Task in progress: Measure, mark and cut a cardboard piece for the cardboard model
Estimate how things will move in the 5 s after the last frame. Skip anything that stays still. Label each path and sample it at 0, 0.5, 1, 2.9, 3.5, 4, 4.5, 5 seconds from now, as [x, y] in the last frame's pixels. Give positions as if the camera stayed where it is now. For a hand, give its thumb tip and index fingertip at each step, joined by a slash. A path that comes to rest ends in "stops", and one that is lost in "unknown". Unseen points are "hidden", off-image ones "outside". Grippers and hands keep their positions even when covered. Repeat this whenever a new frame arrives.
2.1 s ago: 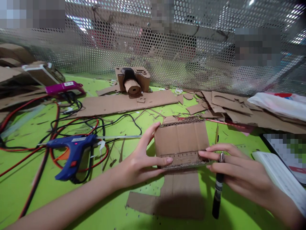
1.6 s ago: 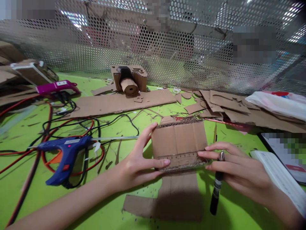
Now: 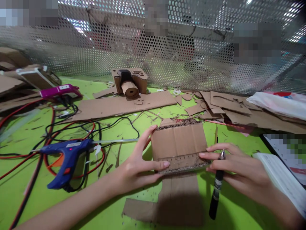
clear plastic ruler: [187, 161] [187, 162] [188, 161] [198, 161] [197, 160] [198, 161] [199, 161] [197, 159]
black pen: [218, 185] [218, 186] [217, 187] hidden [224, 188] [225, 185] [225, 186] [222, 189]
left hand: [157, 168]/[168, 167] [156, 168]/[168, 167] [157, 168]/[167, 167] [159, 169]/[167, 168] [157, 169]/[168, 167] [158, 175]/[172, 165] [155, 173]/[171, 166] [157, 169]/[169, 165]

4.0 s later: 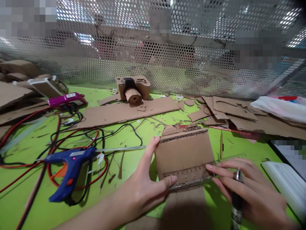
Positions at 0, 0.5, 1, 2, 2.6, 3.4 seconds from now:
cardboard box model: [185, 157] [185, 157] [183, 154] [183, 154] [183, 153] [166, 133]
clear plastic ruler: [205, 171] [206, 171] [204, 169] [204, 169] [204, 168] [194, 156]
black pen: [237, 201] [237, 202] [233, 204] [233, 214] [232, 214] [223, 186]
left hand: [163, 186]/[177, 176] [159, 184]/[176, 177] [162, 179]/[175, 175] [161, 178]/[175, 175] [162, 178]/[175, 175] [156, 155]/[149, 133]
right hand: [218, 175]/[208, 174] [218, 174]/[208, 176] [216, 174]/[209, 178] [217, 175]/[211, 179] [217, 175]/[210, 178] [219, 165]/[215, 172]

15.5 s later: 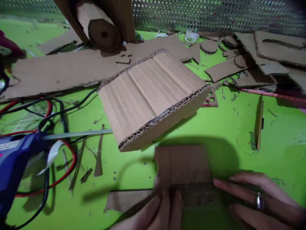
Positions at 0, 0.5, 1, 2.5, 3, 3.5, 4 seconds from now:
clear plastic ruler: hidden [216, 197] [224, 208] [222, 194] [219, 195] [221, 200] [216, 202]
black pen: hidden [279, 224] [220, 160] [229, 165] [265, 166] hidden hidden

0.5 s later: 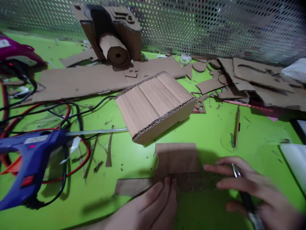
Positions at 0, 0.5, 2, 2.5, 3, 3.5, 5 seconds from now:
clear plastic ruler: [203, 181] [207, 187] [209, 181] [206, 182] [208, 187] [203, 185] [213, 147]
black pen: [247, 198] [203, 149] [211, 155] [235, 154] hidden hidden [260, 185]
flat L-shaped cardboard piece: [171, 166] [171, 166] [171, 166] [171, 166] [171, 166] [171, 166] [178, 170]
left hand: [163, 212]/[174, 198] [171, 218]/[177, 199] [171, 213]/[185, 194] [171, 209]/[181, 194] [169, 210]/[178, 194] [167, 223]/[174, 202] [164, 182]/[168, 163]
right hand: [223, 198]/[215, 184] [167, 160]/[181, 173] [176, 164]/[186, 175] [199, 160]/[211, 177] [213, 229]/[202, 228] unknown

